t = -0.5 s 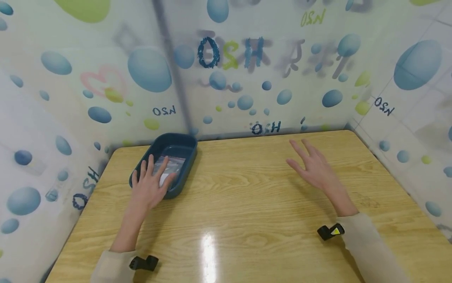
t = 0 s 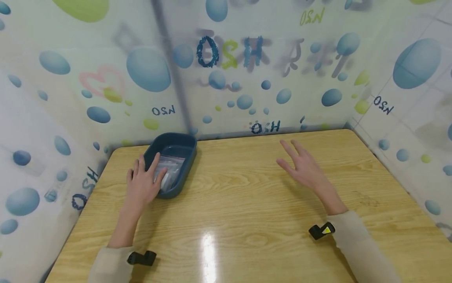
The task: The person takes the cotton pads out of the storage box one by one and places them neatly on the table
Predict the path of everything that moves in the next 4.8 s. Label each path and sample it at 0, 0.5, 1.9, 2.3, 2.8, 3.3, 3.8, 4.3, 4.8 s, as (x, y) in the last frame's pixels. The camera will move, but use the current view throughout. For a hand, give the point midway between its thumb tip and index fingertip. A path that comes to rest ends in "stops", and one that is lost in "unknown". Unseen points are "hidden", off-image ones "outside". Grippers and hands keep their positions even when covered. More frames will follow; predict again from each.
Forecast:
dark blue plastic storage box: (169, 164) (169, 164) (171, 167) (174, 167) (178, 167) (179, 167) (182, 167) stops
left hand: (158, 161) (147, 159) (140, 160) (144, 161) (148, 163) (150, 163) (153, 162) stops
right hand: (277, 150) (269, 149) (233, 152) (224, 153) (209, 154) (196, 157) (190, 159) (188, 162) (185, 170)

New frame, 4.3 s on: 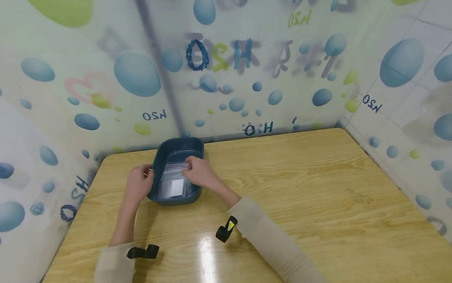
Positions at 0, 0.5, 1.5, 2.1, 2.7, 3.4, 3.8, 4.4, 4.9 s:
small clear bag with white cotton pad: (177, 181) (177, 181) (173, 182) (170, 181) (168, 179) (167, 175) (171, 170) (177, 167) (188, 160)
right hand: (181, 166) (178, 175) (177, 182) (173, 180) (169, 176) (168, 174) (171, 171) (179, 167) (190, 160)

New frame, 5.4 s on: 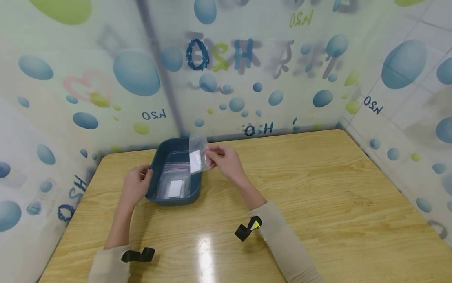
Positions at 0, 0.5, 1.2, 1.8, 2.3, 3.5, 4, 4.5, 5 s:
small clear bag with white cotton pad: (199, 155) (208, 152) (220, 151) (223, 155) (224, 159) (222, 162) stops
right hand: (201, 152) (211, 147) (222, 147) (225, 153) (226, 156) (228, 161) (230, 159) (232, 155) (230, 151)

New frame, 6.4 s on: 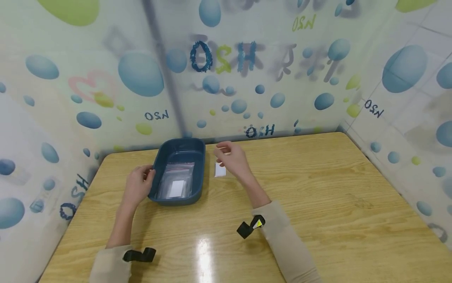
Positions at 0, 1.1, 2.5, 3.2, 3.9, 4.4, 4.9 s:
right hand: (211, 149) (190, 161) (179, 169) (177, 178) (176, 179) (175, 180) (173, 175)

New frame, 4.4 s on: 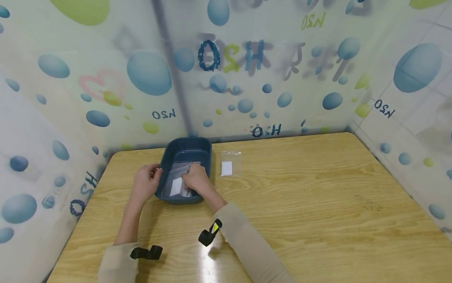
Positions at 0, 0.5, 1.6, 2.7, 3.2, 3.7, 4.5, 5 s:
red-striped zip bag with white cotton pad: (178, 181) (177, 180) (181, 172) (198, 163) (202, 161) (208, 156) (230, 149) (242, 150)
right hand: (182, 179) (180, 173) (185, 165) (201, 156) (205, 154) (213, 148) (234, 139) (245, 141)

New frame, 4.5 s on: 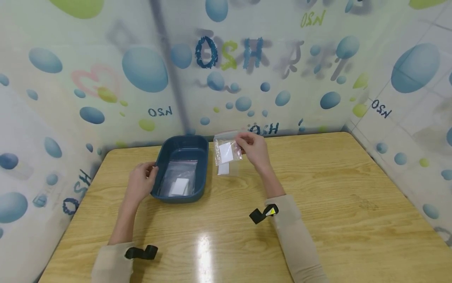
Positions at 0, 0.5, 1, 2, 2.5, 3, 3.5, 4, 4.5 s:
red-striped zip bag with white cotton pad: (227, 148) (239, 149) (247, 153) (252, 160) (250, 162) stops
right hand: (232, 138) (243, 140) (250, 144) (256, 154) (256, 157) (255, 157) (259, 150) (254, 143) (245, 140)

